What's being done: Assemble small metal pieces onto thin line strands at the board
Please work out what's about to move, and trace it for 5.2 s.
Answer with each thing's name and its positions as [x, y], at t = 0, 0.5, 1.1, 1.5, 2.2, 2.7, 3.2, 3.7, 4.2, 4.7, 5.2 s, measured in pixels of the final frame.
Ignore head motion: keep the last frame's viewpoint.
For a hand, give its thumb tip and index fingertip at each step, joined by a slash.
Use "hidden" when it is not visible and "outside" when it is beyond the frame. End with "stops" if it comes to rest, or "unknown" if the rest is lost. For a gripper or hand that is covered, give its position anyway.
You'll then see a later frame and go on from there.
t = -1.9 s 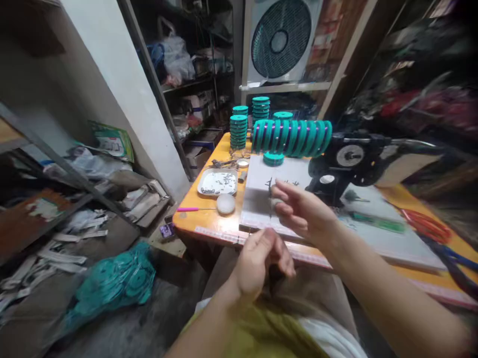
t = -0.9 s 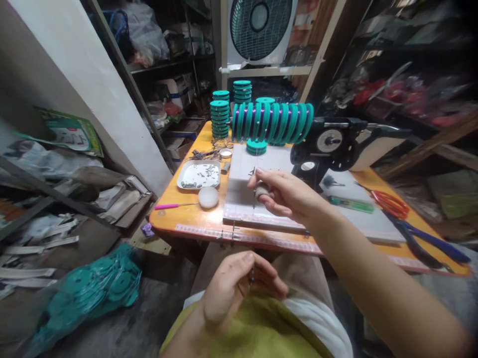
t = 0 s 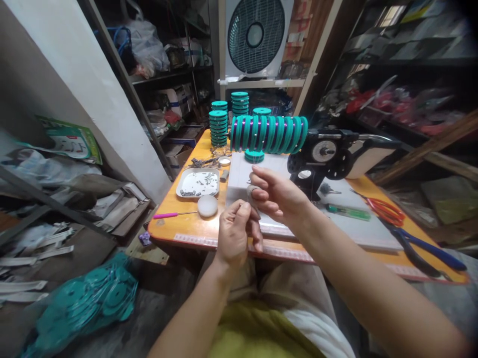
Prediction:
thin line strand with small metal pieces: [253, 286] [254, 284] [244, 290] [244, 290] [240, 285] [240, 285] [249, 249] [245, 238] [246, 247] [247, 257] [243, 256]
left hand: [248, 200]/[254, 217] [252, 235]/[266, 248] [248, 256]/[262, 271] [241, 261]/[254, 281] [243, 258]/[253, 283] [243, 259]/[263, 284] [250, 194]/[261, 194] [255, 195]/[260, 211] [252, 219]/[259, 239] [251, 233]/[267, 249] [248, 234]/[263, 248]
right hand: [250, 165]/[265, 185] [255, 163]/[268, 184] [254, 188]/[249, 204] [248, 257]/[247, 263] [248, 245]/[245, 251] [248, 253]/[245, 257] [262, 232]/[263, 237] [251, 167]/[262, 184] [251, 166]/[261, 185] [254, 167]/[262, 186] [246, 228]/[244, 233]

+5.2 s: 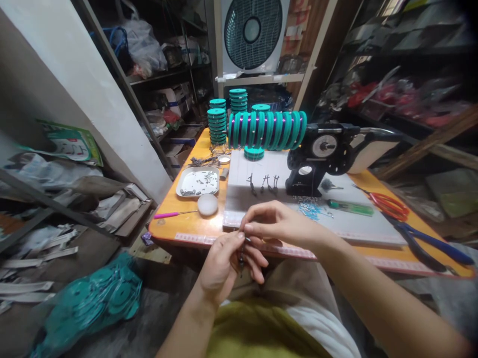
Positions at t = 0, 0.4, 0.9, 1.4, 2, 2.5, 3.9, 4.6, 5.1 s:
thin line strand with small metal pieces: [243, 255] [248, 251] [238, 249] [236, 241] stops
thin line strand with small metal pieces: hidden hidden hidden hidden [267, 193] [264, 220] [258, 305] hidden hidden
left hand: [247, 233]/[262, 247] [250, 233]/[261, 250] [239, 249]/[251, 245] [229, 264]/[232, 260] [262, 201]/[271, 192] [259, 221]/[273, 245] [255, 278]/[268, 312] [265, 194]/[271, 209] [262, 197]/[269, 218]
right hand: [245, 227]/[244, 231] [247, 224]/[249, 232] [262, 180]/[259, 172] [250, 165]/[251, 156] [261, 175]/[257, 196] [262, 182]/[269, 203] [263, 184]/[269, 205] [261, 192]/[255, 201] [259, 161]/[276, 179]

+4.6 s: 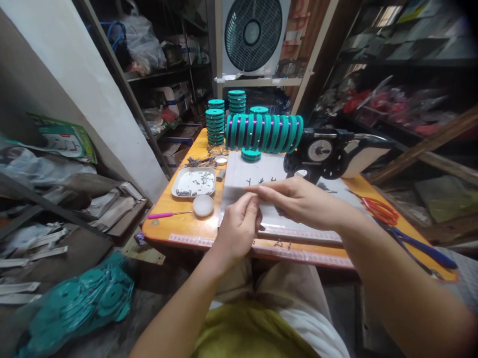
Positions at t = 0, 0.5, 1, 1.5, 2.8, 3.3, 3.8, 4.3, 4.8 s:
thin line strand with small metal pieces: hidden hidden hidden [243, 297] [240, 274] [238, 275] [240, 276] [255, 277] [252, 240]
left hand: [261, 197]/[267, 212] [258, 200]/[264, 221] [254, 227]/[269, 251] [247, 248]/[264, 270] [234, 271]/[251, 296] [234, 272]/[253, 295] [234, 273]/[256, 298] [240, 252]/[251, 256] [262, 192]/[265, 206]
right hand: [258, 194]/[251, 204] [257, 163]/[272, 182] [262, 158]/[275, 175] [260, 157]/[271, 179] [251, 224]/[237, 227] [240, 250]/[236, 260] [242, 252]/[237, 264] [253, 255]/[251, 263] [280, 180]/[260, 180]

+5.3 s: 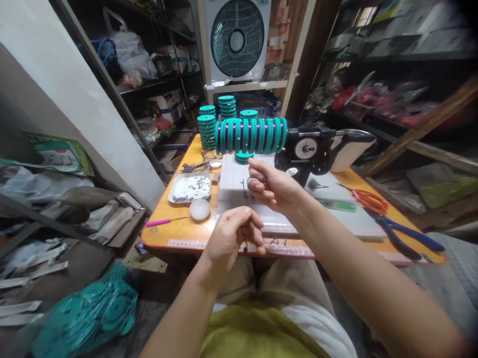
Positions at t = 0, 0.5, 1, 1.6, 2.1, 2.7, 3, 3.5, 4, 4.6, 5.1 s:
thin line strand with small metal pieces: [245, 246] [249, 265] [247, 266] [245, 261] [240, 241] stops
thin line strand with small metal pieces: hidden hidden hidden hidden hidden [259, 226] [261, 274] [253, 312] [247, 326] hidden hidden
left hand: [250, 207]/[260, 225] [253, 238]/[271, 252] [247, 245]/[264, 256] [245, 243]/[258, 260] [236, 283]/[228, 252] [256, 223]/[263, 247] [257, 261]/[264, 288] [252, 289]/[259, 318] [246, 302]/[253, 333] [248, 240]/[255, 221] [247, 204]/[255, 218]
right hand: [247, 158]/[261, 178] [248, 157]/[260, 177] [248, 185]/[238, 199] [245, 229]/[241, 232] [246, 174]/[246, 189] [261, 180]/[269, 206] [261, 181]/[275, 205] [261, 184]/[273, 208] [259, 185]/[269, 208] [250, 194]/[240, 205] unknown

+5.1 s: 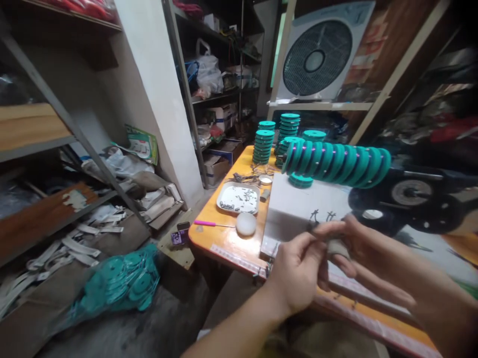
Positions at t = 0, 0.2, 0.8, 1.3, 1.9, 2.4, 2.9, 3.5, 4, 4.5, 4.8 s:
thin line strand with small metal pieces: hidden hidden hidden [331, 334] outside [315, 332] [303, 336] [304, 350] [306, 352] [301, 356] [309, 346]
left hand: [323, 241]/[328, 260] [325, 242]/[328, 266] [328, 291]/[340, 319] [326, 302]/[337, 333] [325, 323]/[328, 344] [313, 334]/outside [299, 338]/outside [302, 344]/outside [302, 344]/outside [296, 338]/outside [301, 323]/[310, 333]

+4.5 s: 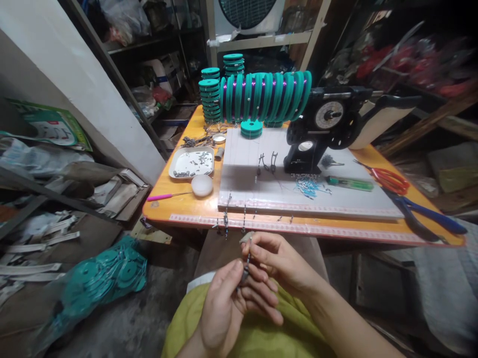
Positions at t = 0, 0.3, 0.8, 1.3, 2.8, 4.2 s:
thin line strand with small metal pieces: [246, 271] [253, 262] hidden hidden [257, 257] [243, 240]
left hand: [244, 260]/[264, 280] [246, 248]/[255, 252] [265, 170]/[276, 176] [274, 180]/[278, 197] [255, 236]/[276, 238] [243, 243]/[250, 242]
right hand: [251, 249]/[246, 254] [254, 255]/[254, 257] [289, 183]/[290, 193] [269, 136]/[283, 160] [275, 144]/[260, 159] [261, 156]/[259, 168]

